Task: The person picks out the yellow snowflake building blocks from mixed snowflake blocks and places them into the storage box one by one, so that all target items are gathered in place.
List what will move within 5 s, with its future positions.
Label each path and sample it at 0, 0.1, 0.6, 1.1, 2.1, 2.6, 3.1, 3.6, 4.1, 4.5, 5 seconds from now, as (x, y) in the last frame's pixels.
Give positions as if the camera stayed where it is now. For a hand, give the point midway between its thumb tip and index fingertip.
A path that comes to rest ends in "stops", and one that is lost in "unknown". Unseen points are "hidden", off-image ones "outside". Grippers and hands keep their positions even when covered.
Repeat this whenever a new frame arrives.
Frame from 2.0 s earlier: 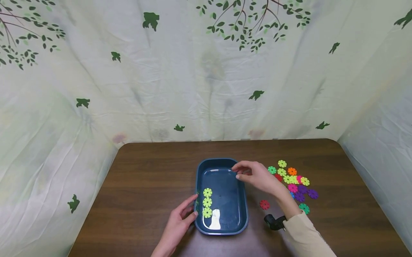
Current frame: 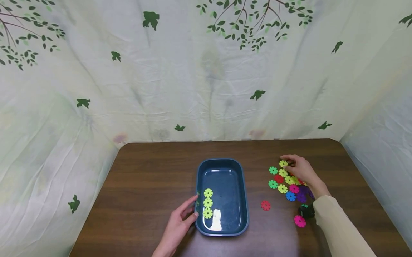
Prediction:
yellow snowflake block: (283, 164) (283, 164) (284, 165) (282, 167) (269, 168) (257, 167) (246, 167) (234, 167) (220, 168) (212, 171) (208, 175)
right hand: (276, 163) (276, 163) (276, 165) (276, 165) (264, 166) (252, 166) (240, 165) (227, 165) (214, 165) (207, 167) (203, 172)

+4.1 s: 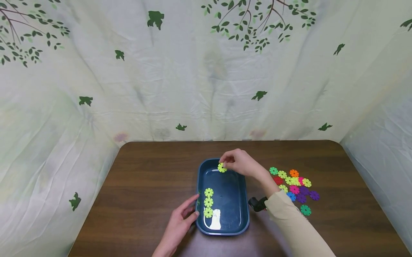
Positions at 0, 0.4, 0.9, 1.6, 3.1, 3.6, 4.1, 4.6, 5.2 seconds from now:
yellow snowflake block: (222, 168) (214, 170) (210, 175) (209, 182) stops
right hand: (216, 164) (208, 167) (204, 171) (203, 178) (203, 174) (209, 171) (225, 173) (239, 175) (257, 180)

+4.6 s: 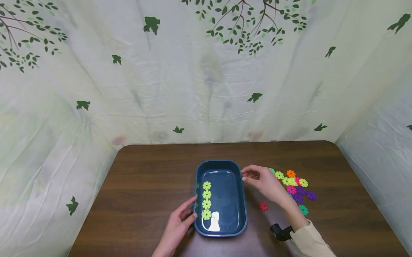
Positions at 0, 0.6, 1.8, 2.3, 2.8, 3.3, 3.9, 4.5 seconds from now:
yellow snowflake block: (303, 183) (303, 183) (303, 183) (303, 182) (304, 183) (305, 184) (295, 180) (270, 175)
right hand: (236, 176) (254, 181) (300, 184) (299, 182) (299, 183) (301, 184) (290, 179) (266, 174)

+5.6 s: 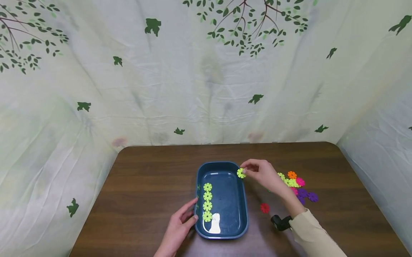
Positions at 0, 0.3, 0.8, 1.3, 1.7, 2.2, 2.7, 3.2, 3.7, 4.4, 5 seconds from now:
yellow snowflake block: (241, 173) (234, 173) (221, 176) (211, 176) (209, 178) stops
right hand: (236, 170) (228, 170) (215, 173) (205, 174) (204, 175) (204, 175) (203, 175) (204, 176) (204, 174) (215, 165) (234, 170)

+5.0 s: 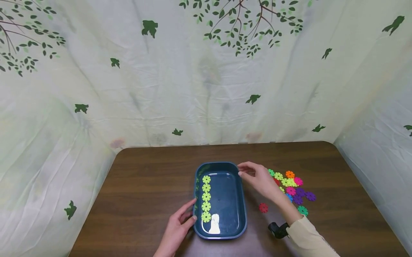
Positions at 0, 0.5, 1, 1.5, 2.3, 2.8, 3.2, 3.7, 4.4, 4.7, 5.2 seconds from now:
yellow snowflake block: (281, 190) (281, 190) (281, 190) (281, 190) (280, 191) (280, 192) (278, 190) (269, 186) (249, 188) (240, 192) (226, 200)
right hand: (233, 170) (253, 179) (271, 185) (272, 190) (271, 192) (274, 191) (273, 189) (264, 185) (245, 186) (236, 190) (221, 199)

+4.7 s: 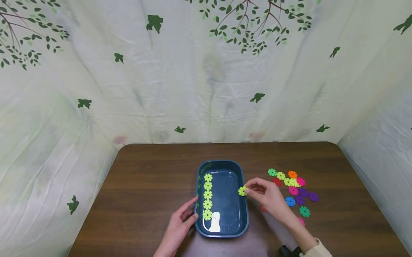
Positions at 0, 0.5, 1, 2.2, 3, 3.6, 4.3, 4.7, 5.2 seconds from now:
yellow snowflake block: (243, 191) (229, 199) (218, 206) (218, 214) stops
right hand: (238, 189) (224, 198) (211, 204) (210, 212) (211, 197) (240, 188) (269, 182) (275, 174) (273, 177)

